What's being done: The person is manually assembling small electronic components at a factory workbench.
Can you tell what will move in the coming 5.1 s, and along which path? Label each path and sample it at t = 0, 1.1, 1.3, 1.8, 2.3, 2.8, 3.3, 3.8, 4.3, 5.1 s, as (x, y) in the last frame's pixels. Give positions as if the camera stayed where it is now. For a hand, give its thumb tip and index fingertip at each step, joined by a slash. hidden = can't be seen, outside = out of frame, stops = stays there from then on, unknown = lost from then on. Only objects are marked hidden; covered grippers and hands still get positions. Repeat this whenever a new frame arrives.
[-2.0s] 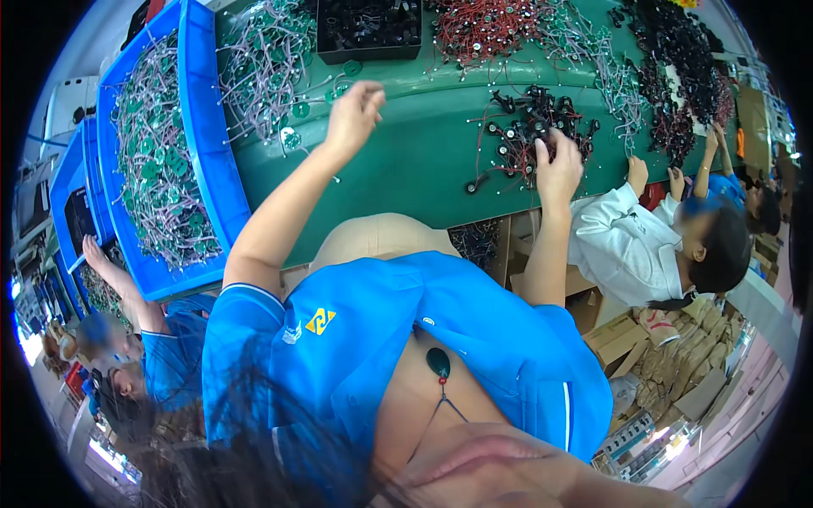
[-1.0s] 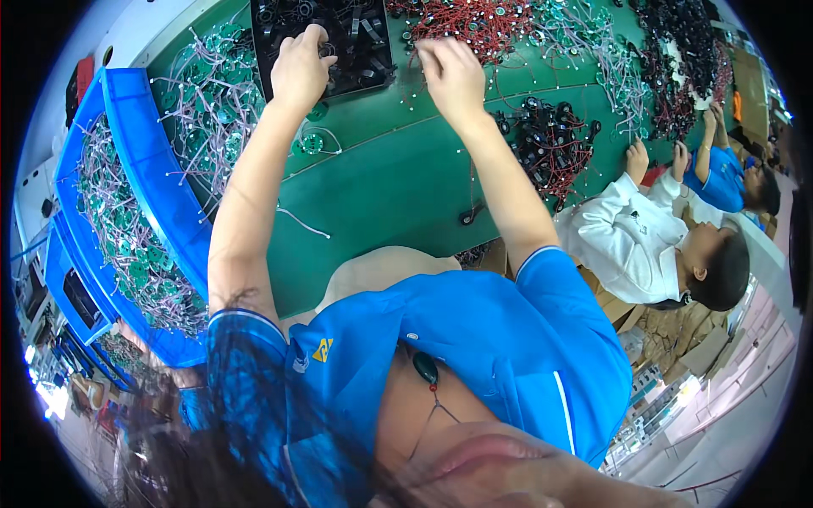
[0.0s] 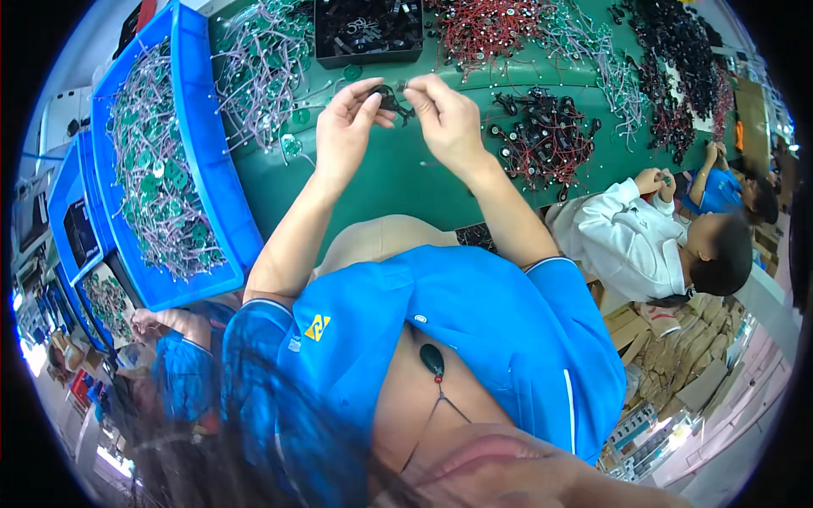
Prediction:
black plastic housing: (385, 98) (390, 170) (393, 172) (385, 166) (426, 162) hidden hidden hidden hidden hidden
small disc with red wires: (403, 89) (393, 173) (396, 175) (388, 169) (426, 163) hidden hidden hidden hidden hidden
small disc with red wires: hidden hidden hidden hidden hidden hidden hidden (467, 28) (446, 82) (443, 82)
left hand: (377, 98)/(382, 84) (388, 171)/(389, 154) (391, 173)/(392, 155) (388, 162)/(383, 155) (414, 162)/(409, 154) (362, 61)/(362, 57) (351, 24)/(355, 19) (379, 22)/(390, 14) (372, 21)/(379, 6) (342, 17)/(336, 8)
right hand: (408, 93)/(413, 92) (409, 186)/(416, 185) (412, 191)/(418, 192) (406, 187)/(409, 182) (430, 172)/(435, 158) (485, 74)/(483, 65) (435, 32)/(436, 32) (462, 32)/(464, 35) (451, 81)/(447, 85) (447, 83)/(445, 87)

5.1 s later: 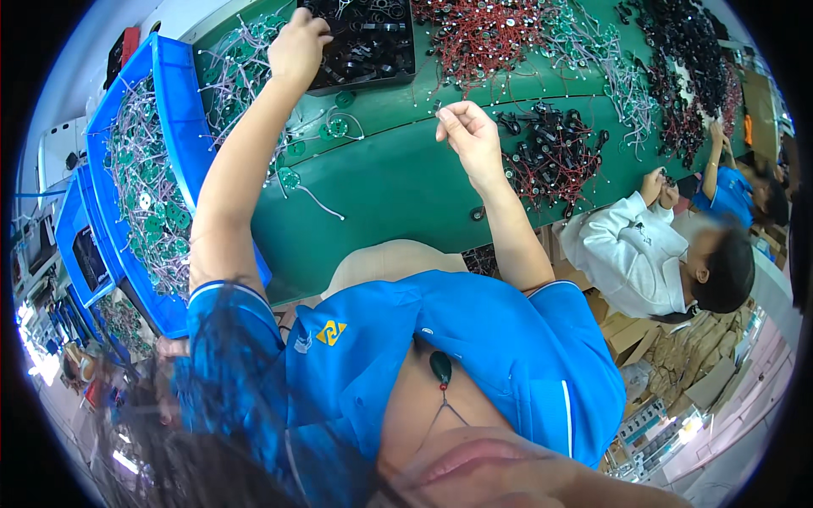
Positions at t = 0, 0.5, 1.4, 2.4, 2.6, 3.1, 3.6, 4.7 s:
black plastic housing: hidden (390, 139) (376, 222) (374, 224) (373, 218) (527, 153) hidden hidden
small disc with red wires: (438, 112) (397, 129) (381, 224) (377, 226) (376, 219) (526, 154) hidden hidden
left hand: (328, 39)/(322, 30) (382, 132)/(389, 122) (366, 222)/(378, 203) (379, 222)/(379, 215) (378, 211)/(378, 206) (370, 121)/(369, 113) (328, 41)/(328, 38) (369, 177)/(375, 157)
right hand: (443, 112)/(441, 116) (399, 140)/(403, 139) (393, 243)/(397, 243) (392, 250)/(393, 245) (391, 240)/(395, 226) (520, 158)/(533, 148) (491, 81)/(496, 71) (403, 97)/(410, 98)

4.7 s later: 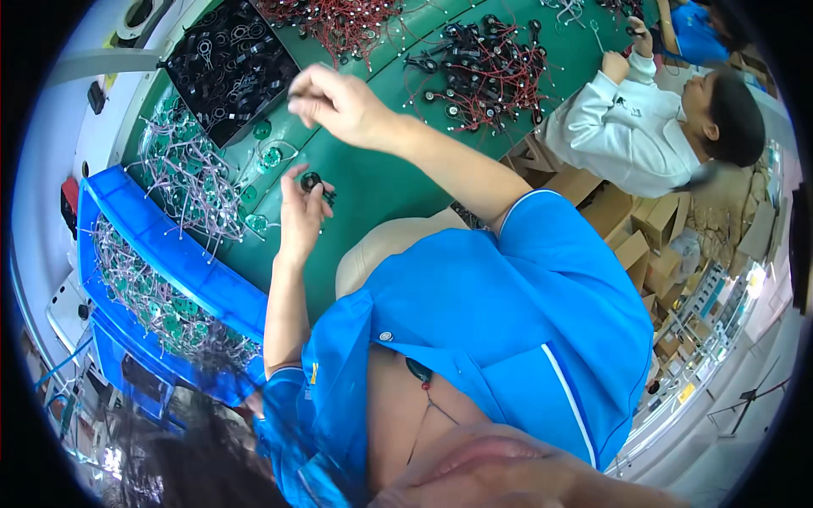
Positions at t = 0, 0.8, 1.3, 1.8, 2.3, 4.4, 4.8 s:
black plastic housing: (313, 184) (347, 226) (341, 232) (348, 234) (354, 232) hidden hidden
small disc with red wires: (295, 99) (344, 227) (347, 242) (350, 231) (356, 230) hidden hidden
left hand: (318, 188)/(314, 167) (342, 234)/(337, 206) (336, 242)/(332, 214) (340, 238)/(344, 207) (349, 234)/(352, 209) (224, 113)/(222, 112) (218, 98)/(210, 93)
right hand: (293, 107)/(302, 103) (365, 232)/(362, 229) (365, 242)/(364, 246) (383, 249)/(364, 242) (386, 252)/(376, 247) (318, 38)/(310, 32) (316, 30)/(316, 29)

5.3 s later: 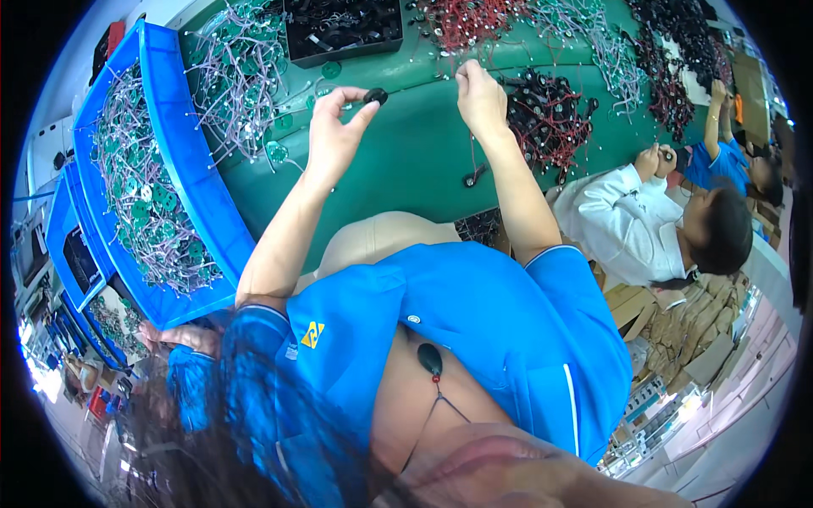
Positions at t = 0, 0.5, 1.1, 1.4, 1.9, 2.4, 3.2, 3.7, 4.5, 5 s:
black plastic housing: (375, 97) (369, 163) (368, 156) (362, 154) (367, 164) (371, 186) (373, 189) (375, 185) (380, 196) (378, 188)
small disc with red wires: hidden (421, 106) (414, 115) (414, 115) (411, 123) (383, 171) (384, 193) (380, 184) (386, 196) (382, 187)
left hand: (370, 104)/(362, 97) (368, 164)/(366, 154) (360, 150)/(366, 144) (354, 149)/(361, 143) (358, 157)/(366, 150) (373, 185)/(372, 164) (372, 191)/(371, 176) (364, 188)/(369, 178) (379, 207)/(375, 184) (378, 195)/(376, 177)
right hand: (459, 76)/(463, 75) (412, 159)/(411, 154) (414, 84)/(420, 72) (409, 92)/(419, 81) (416, 112)/(414, 104) (383, 169)/(376, 150) (387, 203)/(390, 195) (386, 201)/(395, 198) (387, 207)/(397, 212) (387, 204)/(402, 203)

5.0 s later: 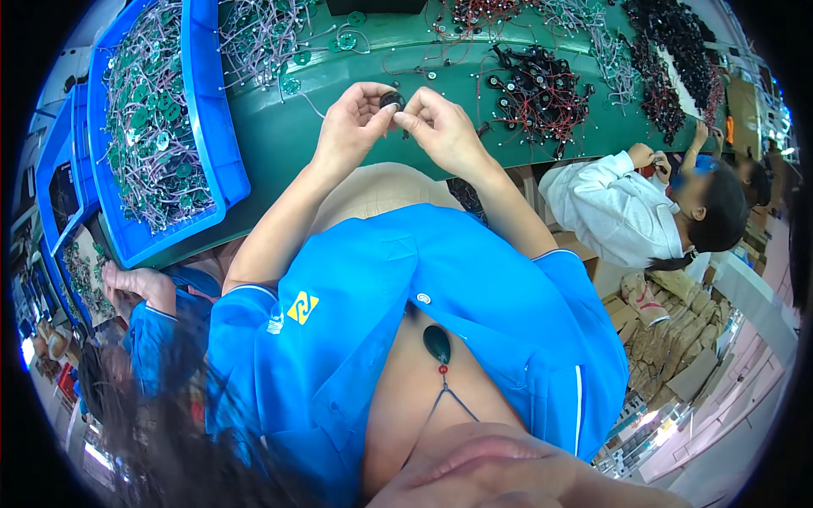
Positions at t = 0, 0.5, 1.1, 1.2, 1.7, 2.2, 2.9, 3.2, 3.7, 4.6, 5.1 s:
black plastic housing: (393, 102) (391, 105) (556, 77) hidden hidden hidden hidden hidden hidden hidden hidden
small disc with red wires: (395, 105) (393, 108) (556, 80) hidden hidden hidden hidden hidden hidden hidden hidden
black plastic housing: hidden hidden hidden hidden hidden hidden (372, 69) (367, 85) (378, 93) (374, 94) (421, 94)
small disc with red wires: hidden (396, 84) (396, 84) (396, 84) (396, 84) (390, 96) (382, 76) (383, 103) (388, 102) (378, 97) (423, 92)
left hand: (392, 106)/(391, 93) (391, 104)/(388, 97) outside outside outside outside (375, 81)/(375, 54) (366, 97)/(368, 72) (376, 104)/(378, 78) (374, 92)/(373, 79) (412, 88)/(413, 84)
right hand: (399, 117)/(414, 121) (399, 118)/(410, 102) (544, 73)/(559, 68) (517, 56)/(525, 53) (431, 57)/(434, 55) (382, 94)/(396, 87) (382, 79)/(389, 67) (389, 98)/(396, 92) (395, 103)/(398, 109) (382, 117)/(398, 115) (438, 97)/(443, 92)

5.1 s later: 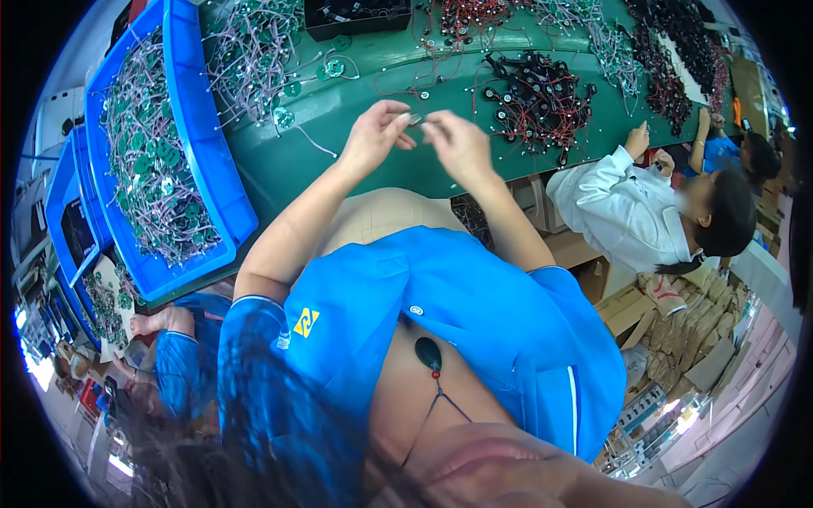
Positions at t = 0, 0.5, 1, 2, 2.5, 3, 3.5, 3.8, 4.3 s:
black plastic housing: hidden hidden hidden (333, 41) (370, 80) (371, 143) (394, 158) (386, 162) (375, 167)
small disc with red wires: hidden hidden hidden hidden (397, 71) (408, 125) (416, 148) hidden hidden
left hand: (403, 115)/(405, 110) (343, 4)/outside outside (332, 37)/(335, 29) (368, 77)/(372, 60) (372, 138)/(378, 120) (395, 165)/(413, 138) (383, 180)/(425, 166) (373, 158)/(384, 148)
right hand: (430, 123)/(435, 117) (492, 55)/(502, 49) (447, 48)/(449, 46) (416, 15)/(418, 14) (398, 73)/(407, 75) (408, 131)/(414, 126) (403, 150)/(409, 109) (401, 184)/(389, 119) (388, 156)/(395, 154)

